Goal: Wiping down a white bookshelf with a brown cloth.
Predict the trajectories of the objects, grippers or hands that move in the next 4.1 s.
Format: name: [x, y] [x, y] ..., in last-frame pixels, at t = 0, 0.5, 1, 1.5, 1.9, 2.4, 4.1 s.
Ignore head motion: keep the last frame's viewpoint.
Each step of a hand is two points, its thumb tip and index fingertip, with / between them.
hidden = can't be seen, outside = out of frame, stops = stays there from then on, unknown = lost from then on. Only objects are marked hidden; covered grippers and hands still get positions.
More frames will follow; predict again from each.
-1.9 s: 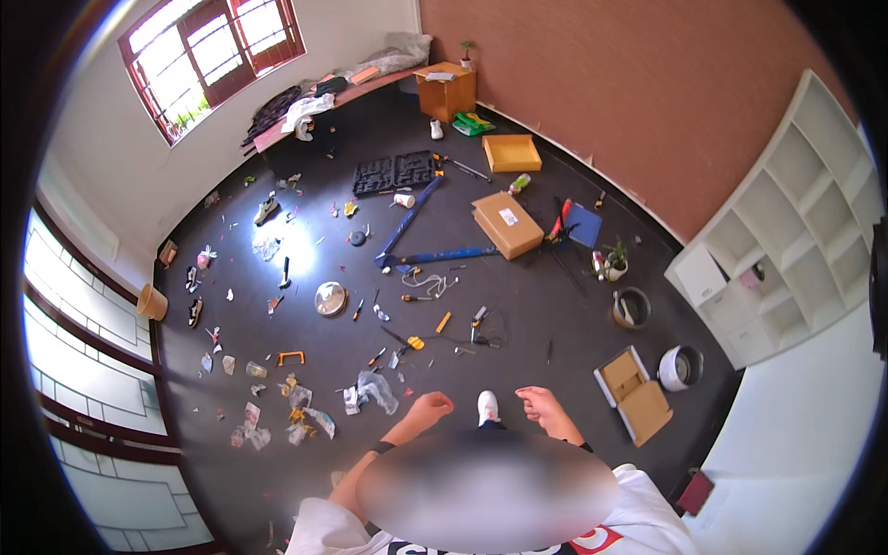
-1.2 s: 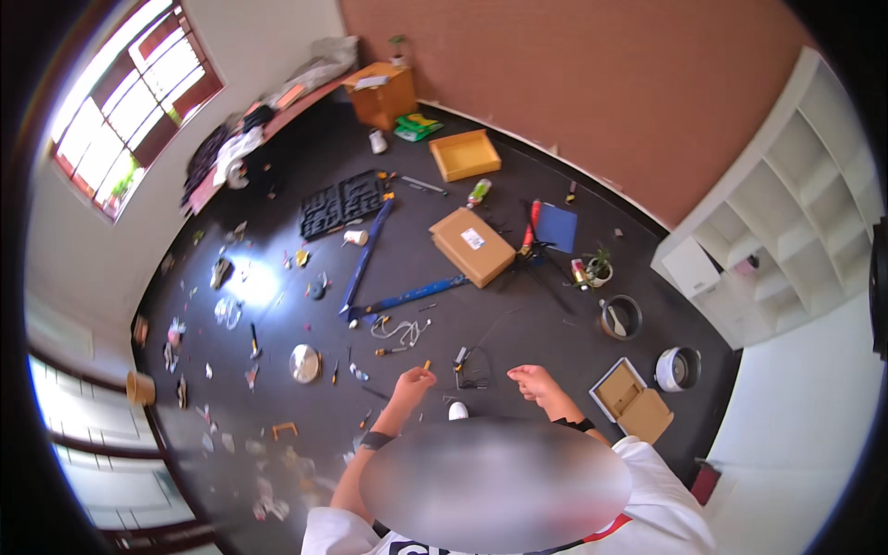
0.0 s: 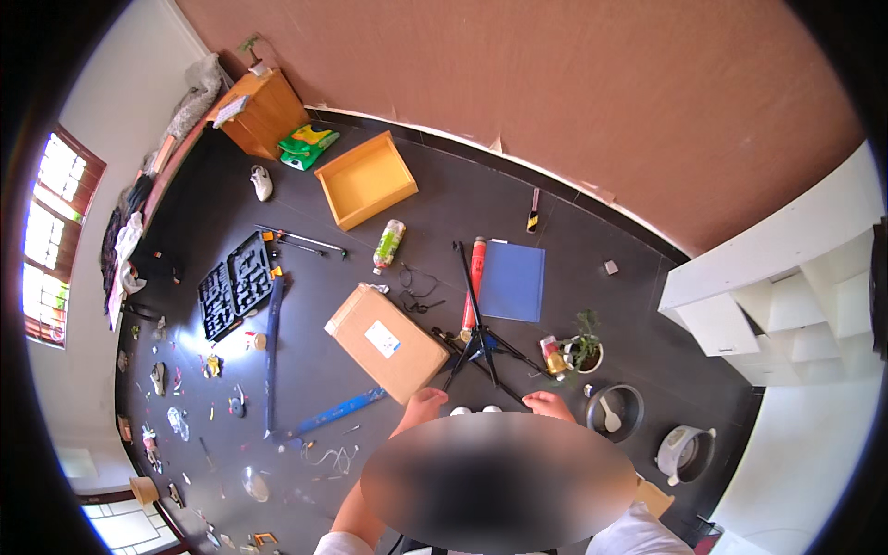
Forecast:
red cylindrical tube: [473, 287] [473, 287] [472, 281] [455, 282] [451, 291] [434, 295] outside
left hand: [446, 397]/[446, 397] [459, 331]/[458, 330] [468, 325]/[457, 319] [444, 322]/[428, 311] [444, 329]/[427, 319] [431, 333]/[414, 327] outside
right hand: [525, 401]/[524, 401] [511, 356]/[510, 358] [520, 365]/[520, 366] [515, 363]/[513, 365] [485, 363]/[479, 368] [484, 355]/[484, 359] outside

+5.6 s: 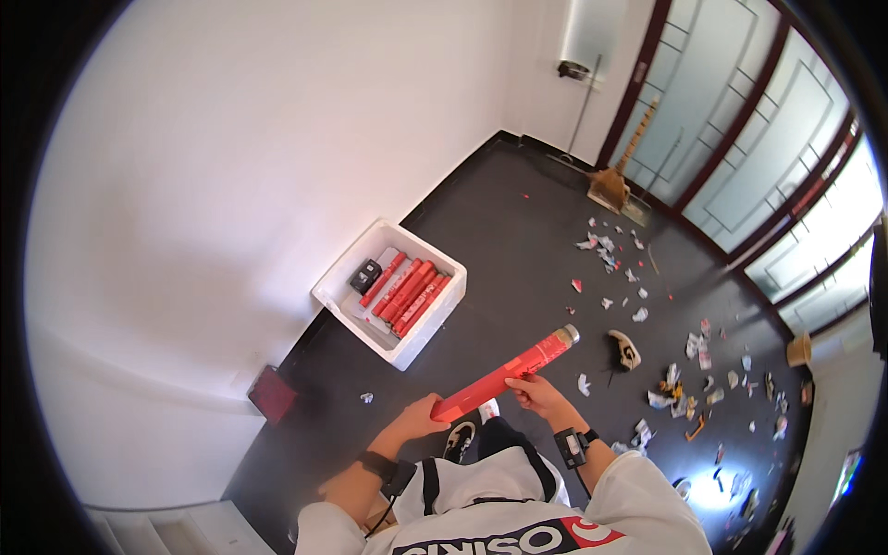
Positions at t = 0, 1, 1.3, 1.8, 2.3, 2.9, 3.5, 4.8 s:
red cylindrical tube: [505, 375] [419, 282] [421, 293] [424, 299] [424, 299] hidden hidden hidden
left hand: [448, 426]/[442, 401] [402, 322]/[393, 309] [406, 326]/[398, 315] [404, 325]/[398, 315] [404, 293]/[403, 290] [474, 210]/[472, 209] [515, 167]/[514, 168] [541, 81]/[540, 82]
right hand: [508, 380]/[513, 382] [422, 293]/[424, 297] [439, 309]/[441, 313] [442, 303]/[444, 307] [447, 282]/[448, 285] [515, 220]/[517, 223] [562, 180]/[568, 183] [566, 91]/[569, 92]

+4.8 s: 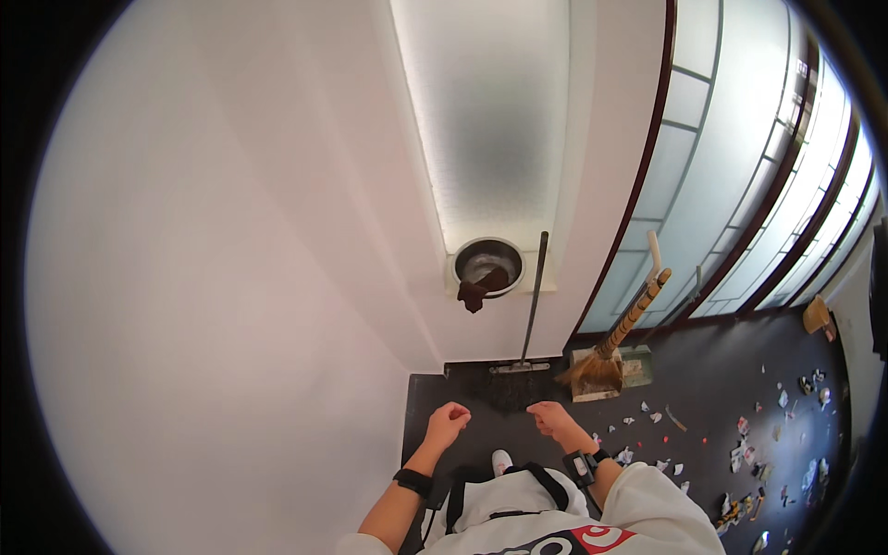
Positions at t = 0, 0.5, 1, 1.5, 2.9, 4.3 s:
dark brown cloth: [479, 290] [479, 290] [485, 292] [484, 256] outside hidden
left hand: [468, 417]/[465, 414] [463, 326]/[459, 325] [467, 315]/[459, 313] [471, 258]/[470, 261] outside unknown
right hand: [527, 409]/[536, 415] [525, 370]/[528, 375] [520, 374]/[519, 379] [523, 358]/[521, 362] outside unknown

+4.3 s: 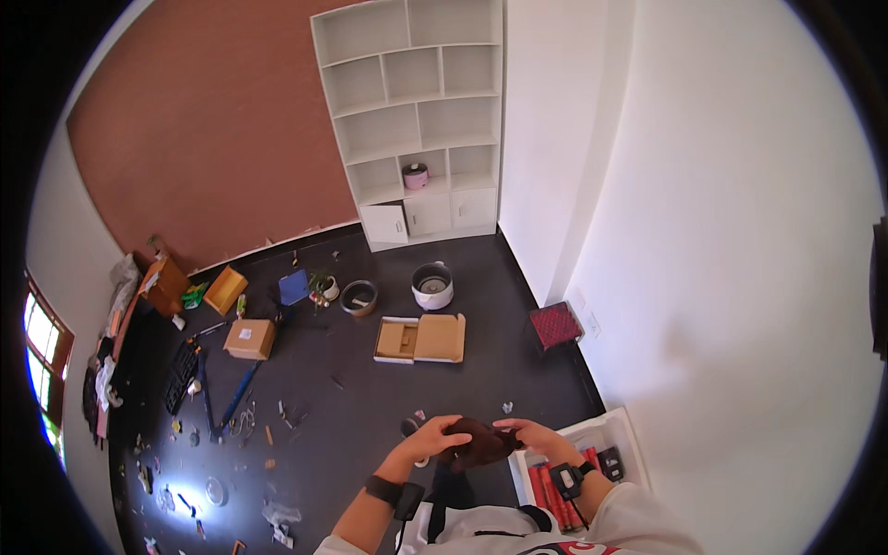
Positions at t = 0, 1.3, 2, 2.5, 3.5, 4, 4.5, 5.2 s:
dark brown cloth: [479, 443] [489, 162] [478, 100] [477, 87] [459, 96] [480, 92] [482, 93] [446, 97]
left hand: [470, 434]/[473, 429] [479, 165]/[476, 168] [471, 106]/[469, 105] [479, 104]/[479, 94] [454, 104]/[454, 100] [452, 107]/[451, 103] [454, 105]/[455, 102] [444, 92]/[441, 90]
right hand: [511, 438]/[494, 426] [495, 172]/[492, 173] [486, 110]/[487, 108] [484, 97]/[483, 91] [455, 105]/[456, 103] [478, 104]/[478, 101] [478, 102]/[480, 100] [443, 106]/[441, 104]

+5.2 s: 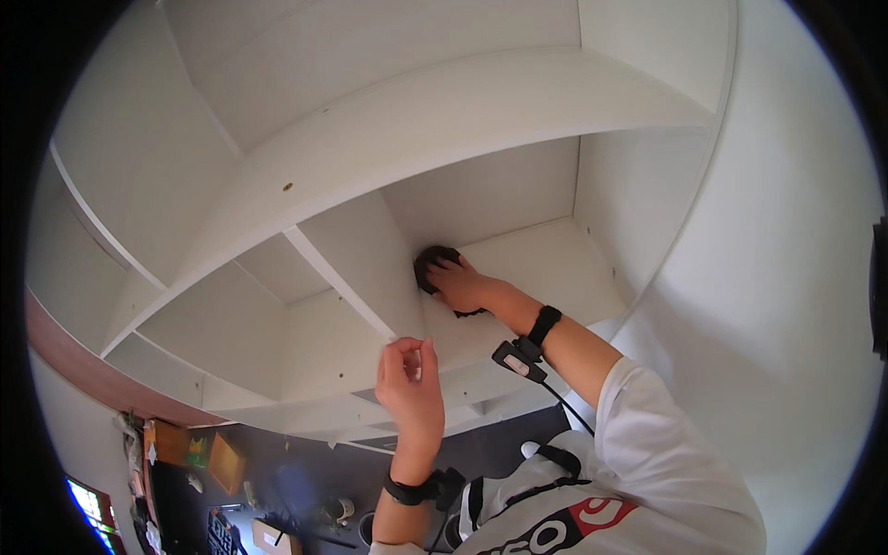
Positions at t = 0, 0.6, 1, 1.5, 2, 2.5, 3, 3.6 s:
dark brown cloth: [438, 271] [489, 312] [579, 276] [449, 297] [580, 274] [575, 251] [549, 240] [441, 275]
left hand: [427, 353]/[413, 345] [404, 326]/[382, 315] [409, 330]/[386, 319] [409, 328]/[381, 314] [406, 330]/[379, 318] [419, 336]/[384, 325] [427, 334]/[397, 317] [420, 332]/[386, 321]
right hand: [435, 301]/[427, 278] [490, 339]/[482, 314] [562, 292]/[570, 268] [442, 326]/[441, 298] [566, 292]/[571, 270] [559, 266]/[567, 245] [527, 260]/[536, 236] [435, 306]/[432, 277]

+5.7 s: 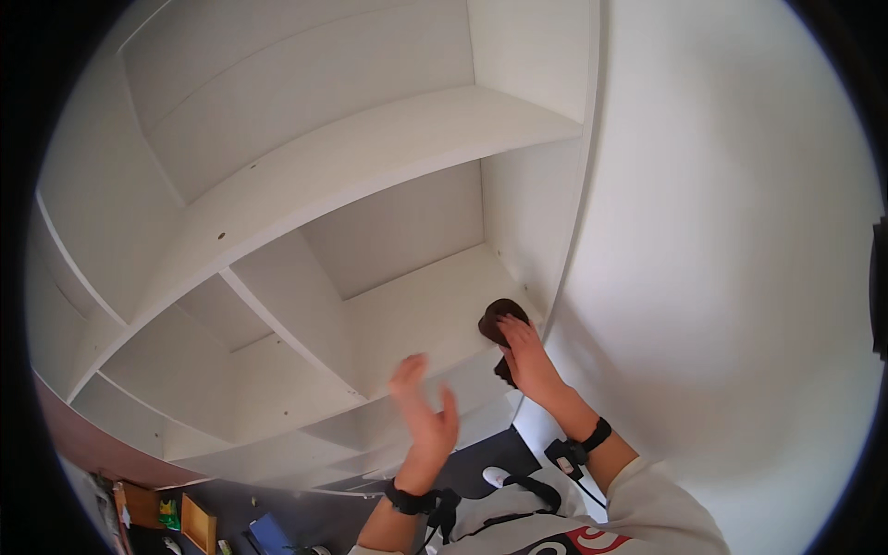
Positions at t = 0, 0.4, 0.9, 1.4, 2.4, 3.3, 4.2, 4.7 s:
dark brown cloth: [504, 326] [536, 297] [514, 225] [574, 184] [565, 208] [533, 244] [512, 244] [546, 308]
left hand: [438, 386]/[414, 362] [534, 332]/[516, 301] [511, 221]/[510, 210] [564, 164]/[550, 160] [559, 181]/[546, 167] [527, 219]/[520, 227] [514, 253]/[502, 236] [543, 326]/[545, 307]
right hand: [504, 350]/[499, 323] [538, 333]/[532, 301] [563, 280]/[594, 228] [568, 254]/[592, 205] [587, 262]/[587, 236] [592, 284]/[585, 266] [589, 279]/[585, 254] [584, 279]/[579, 259]

